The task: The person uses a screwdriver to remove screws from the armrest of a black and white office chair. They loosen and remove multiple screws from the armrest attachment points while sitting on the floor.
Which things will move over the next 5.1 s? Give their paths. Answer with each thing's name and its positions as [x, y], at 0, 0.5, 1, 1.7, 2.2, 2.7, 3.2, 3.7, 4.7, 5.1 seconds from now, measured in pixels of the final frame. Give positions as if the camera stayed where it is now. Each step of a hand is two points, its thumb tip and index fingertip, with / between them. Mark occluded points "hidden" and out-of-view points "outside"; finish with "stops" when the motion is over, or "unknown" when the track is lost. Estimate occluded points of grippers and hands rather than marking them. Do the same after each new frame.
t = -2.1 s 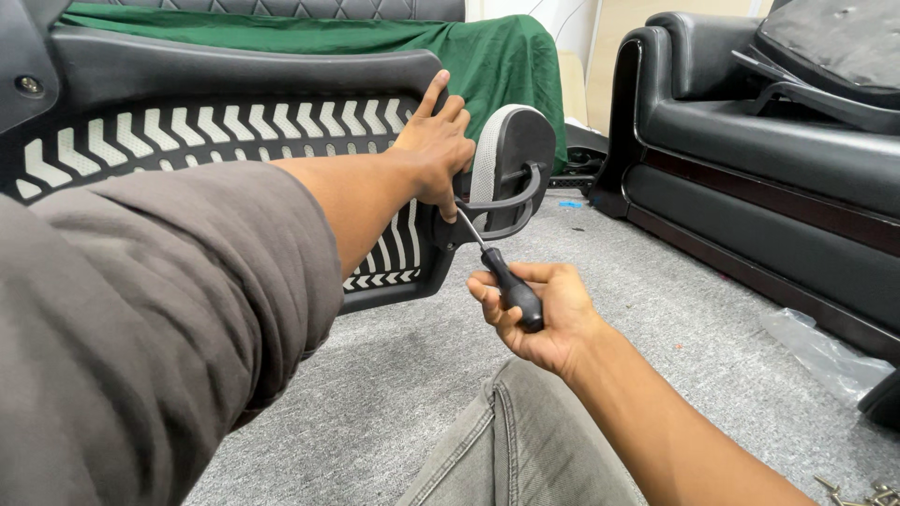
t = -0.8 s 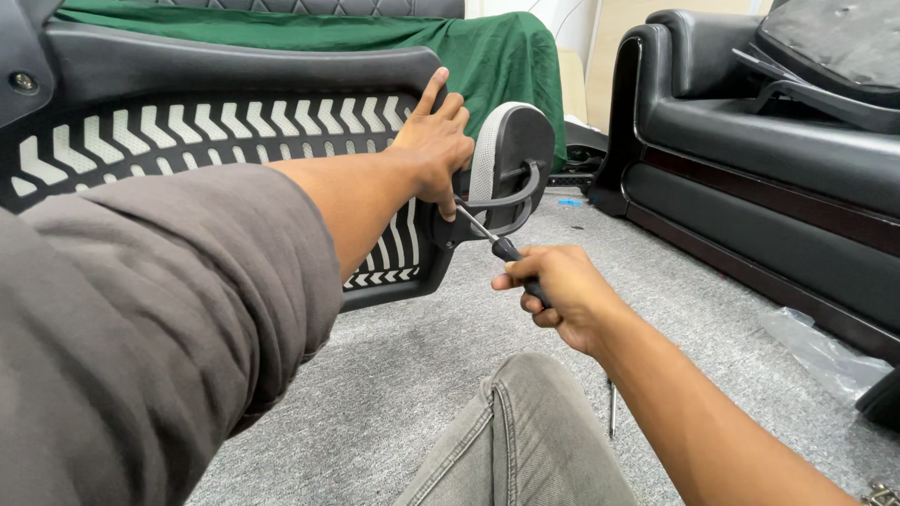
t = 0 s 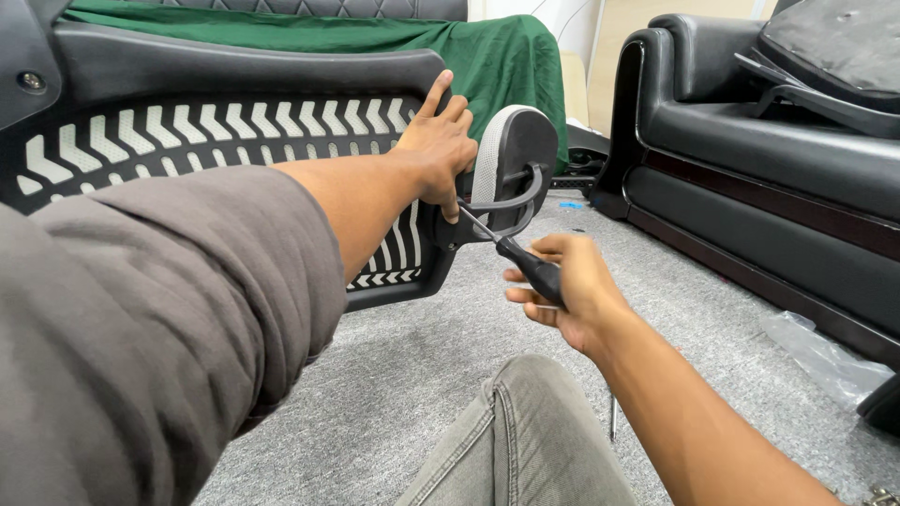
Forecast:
right hand: [544, 247]/[522, 263] [523, 282]/[514, 244] [511, 261]/[513, 243] [520, 278]/[516, 261] [512, 257]/[527, 233] [521, 272]/[517, 253] [527, 275]/[517, 251] [527, 263]/[499, 273] [519, 277]/[516, 255] [544, 245]/[518, 262]

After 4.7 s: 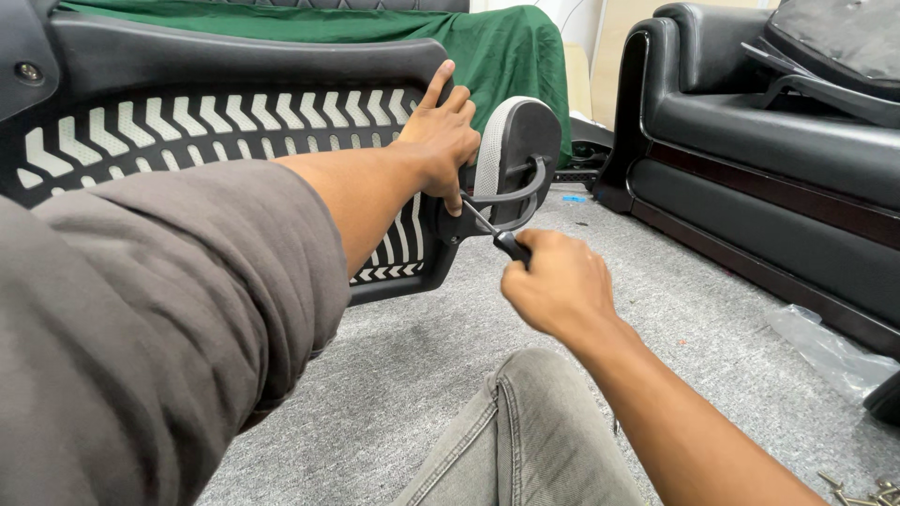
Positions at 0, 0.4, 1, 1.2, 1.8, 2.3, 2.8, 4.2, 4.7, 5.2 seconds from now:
right hand: [521, 270]/[518, 249] [547, 238]/[520, 255] [518, 277]/[521, 270] [536, 278]/[531, 257] [548, 244]/[521, 258] [524, 276]/[531, 262] [538, 240]/[515, 255] [553, 244]/[530, 254] [529, 250]/[519, 274] [527, 269]/[528, 248]

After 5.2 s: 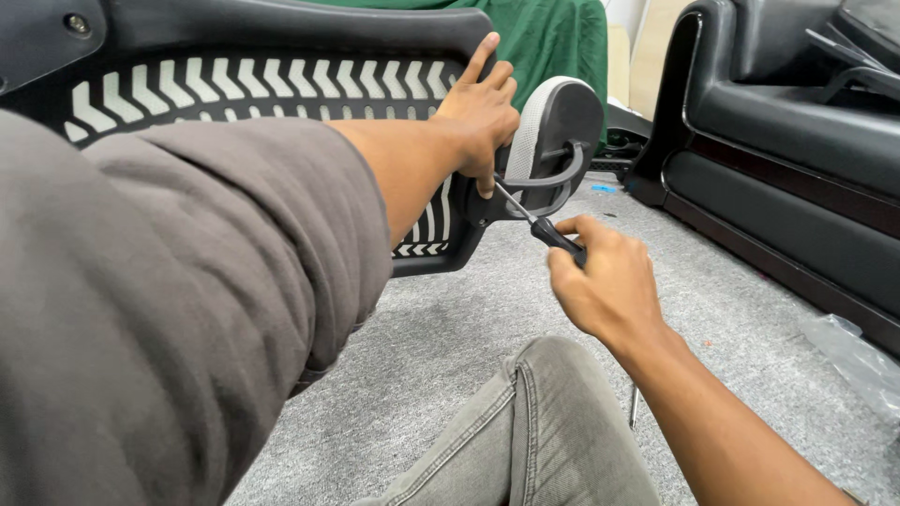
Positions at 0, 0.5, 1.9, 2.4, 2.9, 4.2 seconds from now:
right hand: [557, 256]/[559, 234] [575, 234]/[552, 250] [576, 246]/[562, 254] [564, 267]/[566, 255] [564, 260]/[551, 245] [576, 242]/[545, 255]

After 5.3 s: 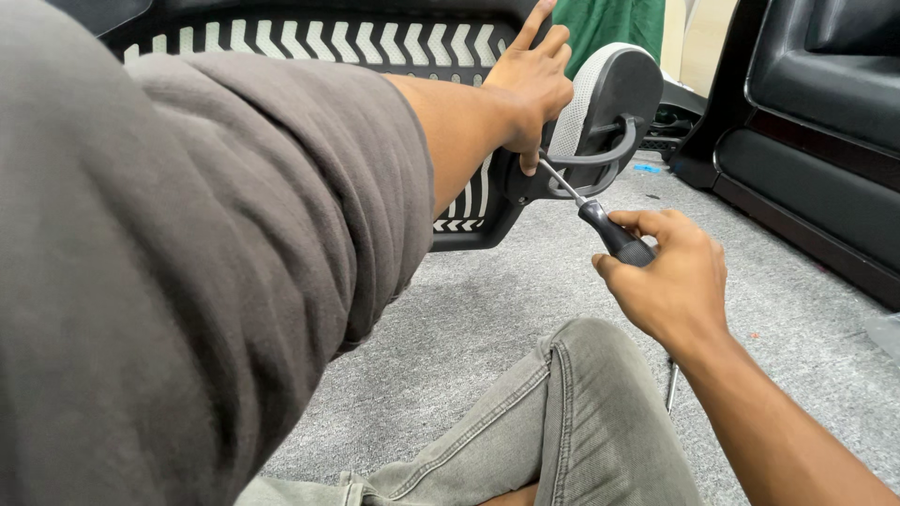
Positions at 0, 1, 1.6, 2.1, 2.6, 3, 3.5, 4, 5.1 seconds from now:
right hand: [601, 259]/[614, 223] [599, 249]/[587, 239] [605, 229]/[596, 236] [593, 255]/[595, 222] [637, 218]/[605, 225] [603, 242]/[586, 231] [601, 254]/[594, 230] [614, 235]/[592, 250] [628, 229]/[604, 239]

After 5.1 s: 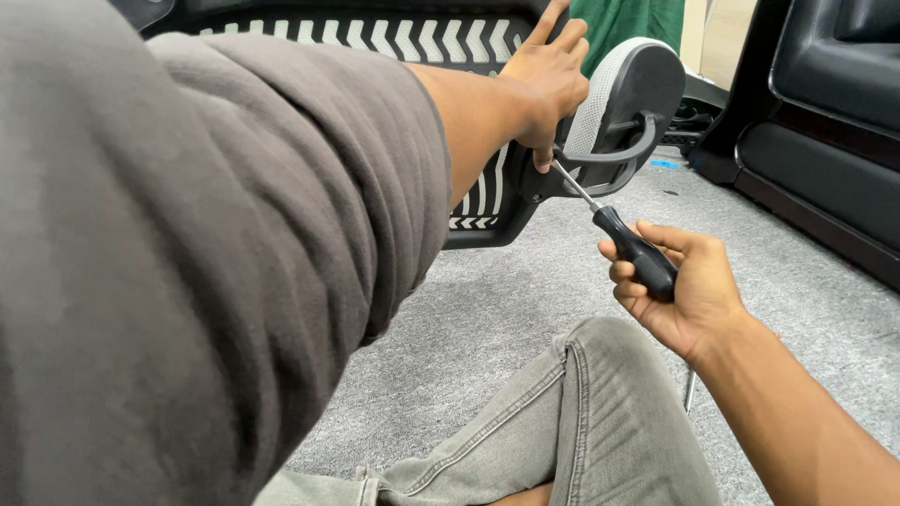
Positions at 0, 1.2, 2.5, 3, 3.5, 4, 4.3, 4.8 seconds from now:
right hand: [645, 226]/[619, 236] [621, 248]/[618, 221] [634, 250]/[607, 223] [632, 224]/[600, 228] [619, 237]/[619, 226] [642, 245]/[630, 244] [622, 247]/[608, 250] [615, 240]/[592, 248]

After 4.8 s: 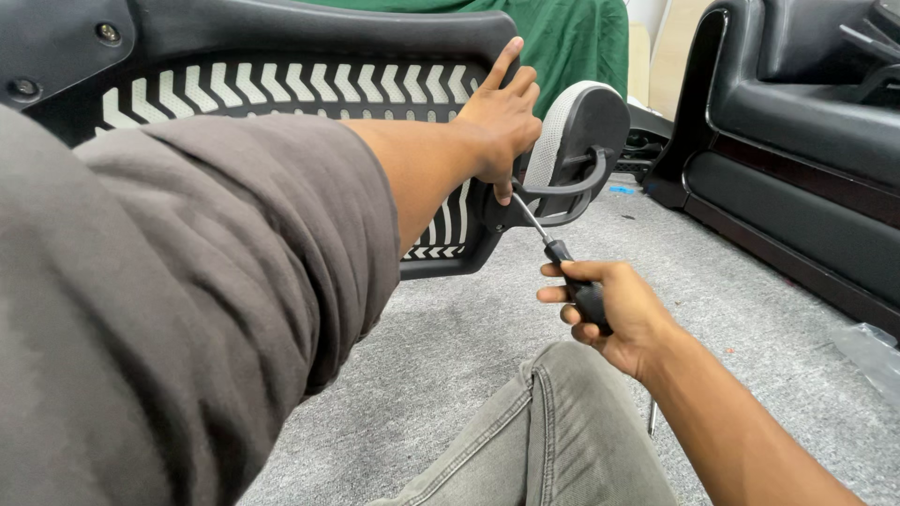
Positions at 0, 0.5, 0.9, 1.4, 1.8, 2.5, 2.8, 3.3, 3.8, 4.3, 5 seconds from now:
right hand: [570, 268]/[550, 276] [578, 279]/[580, 279] [582, 261]/[563, 251] [575, 272]/[567, 279] [570, 268]/[556, 249] [573, 278]/[575, 245] [578, 275]/[573, 247] [603, 255]/[580, 265] [582, 269]/[589, 253] [599, 256]/[577, 262] [590, 268]/[571, 285]

